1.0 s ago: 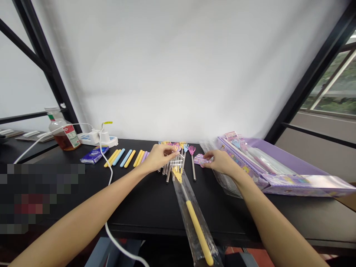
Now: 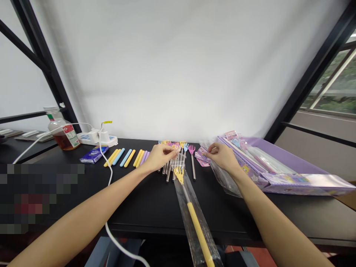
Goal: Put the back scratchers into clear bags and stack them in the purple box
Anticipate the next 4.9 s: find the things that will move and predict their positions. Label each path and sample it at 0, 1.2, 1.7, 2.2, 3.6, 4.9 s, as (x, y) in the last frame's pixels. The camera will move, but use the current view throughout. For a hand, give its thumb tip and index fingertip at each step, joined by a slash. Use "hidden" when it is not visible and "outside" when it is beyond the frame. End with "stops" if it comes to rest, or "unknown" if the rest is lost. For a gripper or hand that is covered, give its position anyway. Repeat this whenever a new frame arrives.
yellow back scratcher in a clear bag: (192, 212) (193, 212) (192, 212) (193, 214) (188, 159) (249, 158)
purple label card: (203, 152) (181, 155) (179, 158) (180, 162) (174, 119) (233, 136)
left hand: (181, 151)/(178, 158) (182, 148)/(182, 151) (181, 145)/(181, 149) (183, 153)/(182, 152) (185, 142)/(177, 135) (221, 160)/(221, 160)
right hand: (203, 153)/(209, 153) (191, 153)/(188, 153) (186, 157)/(181, 155) (190, 154)/(188, 153) (184, 159)/(187, 162) (250, 155)/(248, 146)

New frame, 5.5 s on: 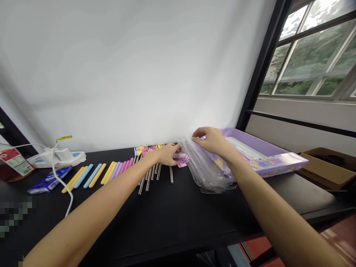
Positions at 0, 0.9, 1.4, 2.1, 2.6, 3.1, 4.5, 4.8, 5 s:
telescopic metal rod with pink claw: (171, 169) (171, 169) (171, 169) (167, 166) (163, 158) (152, 155) (175, 135) (175, 138) (174, 143)
pink back scratcher handle: (130, 164) (130, 164) (130, 164) (130, 164) (130, 164) (111, 178) (124, 163) (122, 162) (121, 163)
left hand: (174, 162)/(181, 154) (172, 158)/(189, 161) (170, 157)/(186, 159) (137, 161)/(143, 161) (134, 160)/(139, 160) (129, 166)/(127, 172) (145, 162)/(152, 154) (145, 158)/(151, 153) (143, 158)/(151, 151)
right hand: (195, 139)/(193, 140) (198, 140)/(195, 140) (197, 140)/(195, 140) (168, 164)/(168, 162) (164, 165)/(163, 152) (151, 163)/(152, 159) (165, 140)/(171, 137) (163, 141)/(167, 141) (162, 146)/(166, 147)

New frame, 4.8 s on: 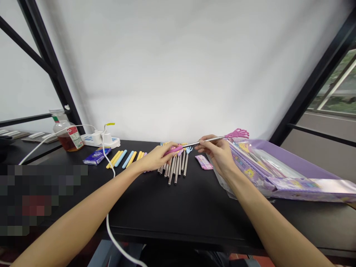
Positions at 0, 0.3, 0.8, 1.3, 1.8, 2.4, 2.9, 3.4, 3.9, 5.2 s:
telescopic metal rod with pink claw: (214, 139) (213, 143) (206, 148) (197, 146) (196, 147) (205, 140) (219, 144) (201, 141) (200, 137) (201, 133)
pink back scratcher handle: (171, 151) (170, 151) (175, 153) (170, 150) (170, 151) (148, 146) (132, 142) (145, 144) hidden hidden
left hand: (178, 153)/(181, 150) (176, 152)/(181, 147) (181, 155)/(185, 151) (175, 153)/(175, 151) (182, 153)/(180, 151) (156, 144)/(155, 147) (153, 143)/(150, 144) (176, 144)/(176, 146) (155, 141)/(155, 142) (150, 134)/(150, 136)
right hand: (199, 140)/(201, 141) (198, 144)/(199, 146) (187, 149)/(188, 148) (200, 143)/(202, 146) (194, 147)/(193, 145) (243, 126)/(244, 135) (286, 137)/(282, 142) (213, 135)/(215, 141) (250, 128)/(250, 139) (253, 127)/(256, 139)

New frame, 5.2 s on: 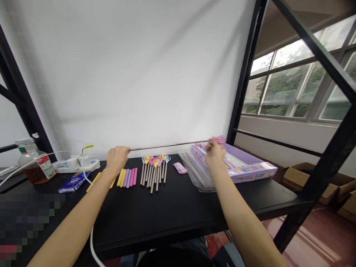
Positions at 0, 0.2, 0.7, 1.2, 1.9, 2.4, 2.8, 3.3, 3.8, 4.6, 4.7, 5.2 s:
telescopic metal rod with pink claw: (174, 145) (175, 146) (169, 154) (172, 147) (162, 153) (167, 163) (159, 144) (154, 145) (160, 145) (165, 143) (164, 143) (160, 157)
pink back scratcher handle: hidden hidden (137, 157) hidden hidden hidden (153, 175) (152, 174) (157, 172) (178, 159) (178, 159) (181, 162)
clear plastic bag: hidden hidden hidden hidden (195, 169) (197, 172) (193, 162) (166, 158) (159, 157) (147, 169) (144, 165) (138, 161)
left hand: (130, 152)/(130, 154) (120, 151)/(121, 153) (152, 156)/(155, 157) (122, 151)/(122, 154) (155, 162)/(153, 162) (158, 170)/(155, 171) (159, 156)/(163, 164) (157, 153)/(161, 157) (160, 155)/(166, 155) (151, 154)/(151, 154) (154, 157)/(150, 152) (153, 159)/(148, 154)
right hand: (205, 135)/(209, 143) (227, 134)/(226, 144) (172, 150)/(182, 151) (217, 134)/(216, 144) (186, 152)/(186, 154) (198, 163)/(195, 158) (175, 156)/(173, 156) (160, 169)/(157, 169) (155, 172)/(157, 175) (170, 155)/(173, 156) (170, 155)/(175, 155) (177, 162)/(178, 167)

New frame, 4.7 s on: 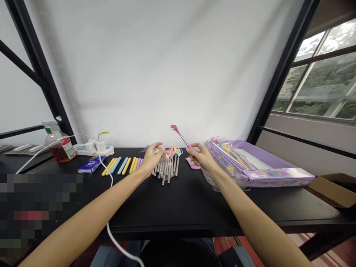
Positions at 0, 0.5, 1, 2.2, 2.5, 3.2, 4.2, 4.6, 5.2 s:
telescopic metal rod with pink claw: (180, 134) (174, 149) (176, 162) (169, 151) (165, 154) (148, 142) (149, 142) stops
pink back scratcher handle: (193, 153) (197, 157) (196, 162) (194, 159) (190, 161) (172, 154) (172, 156) (173, 156) (168, 155)
clear plastic bag: (157, 156) (151, 151) (152, 152) (152, 143) (155, 151) (154, 146) (157, 146) stops
left hand: (167, 148)/(163, 143) (166, 150)/(161, 145) (166, 150)/(160, 147) (174, 149)/(182, 148) (181, 157)/(189, 154) (166, 143)/(171, 147) (177, 153)/(182, 158) (178, 156)/(182, 158) (174, 155)/(173, 152)
right hand: (185, 148)/(189, 148) (192, 156)/(193, 161) (192, 163)/(194, 167) (192, 146)/(193, 151) (193, 143)/(189, 152) (181, 162)/(182, 161) (180, 164)/(183, 164) (179, 163)/(184, 165) (187, 164)/(182, 152)

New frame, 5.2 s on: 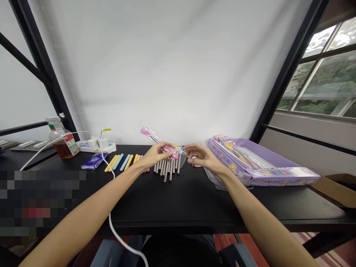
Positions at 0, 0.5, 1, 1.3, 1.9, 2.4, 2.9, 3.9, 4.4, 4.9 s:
telescopic metal rod with pink claw: (151, 136) (156, 137) (155, 136) (154, 135) (158, 135) (160, 143) (174, 170) (176, 177) stops
pink back scratcher handle: (170, 152) (175, 158) (176, 158) (175, 157) (174, 161) (180, 166) (195, 199) (198, 211) stops
clear plastic bag: (161, 142) (165, 144) (163, 144) (163, 143) (166, 146) (171, 154) (190, 190) (196, 199) stops
purple label card: hidden hidden hidden hidden hidden hidden (194, 159) (193, 158) (189, 151) (176, 152)
left hand: (176, 152)/(175, 149) (182, 161)/(177, 157) (183, 172)/(177, 158) (184, 166)/(177, 158) (182, 167)/(178, 159) (169, 143)/(168, 136) (172, 154)/(170, 153) (168, 153)/(168, 150) (170, 155)/(172, 153) (174, 149)/(174, 152)
right hand: (189, 161)/(184, 150) (181, 161)/(183, 161) (183, 158)/(183, 161) (181, 157)/(185, 156) (181, 165)/(182, 166) (188, 172)/(188, 172) (194, 156)/(196, 158) (193, 160)/(195, 158) (189, 153)/(191, 152) (184, 154)/(178, 153)

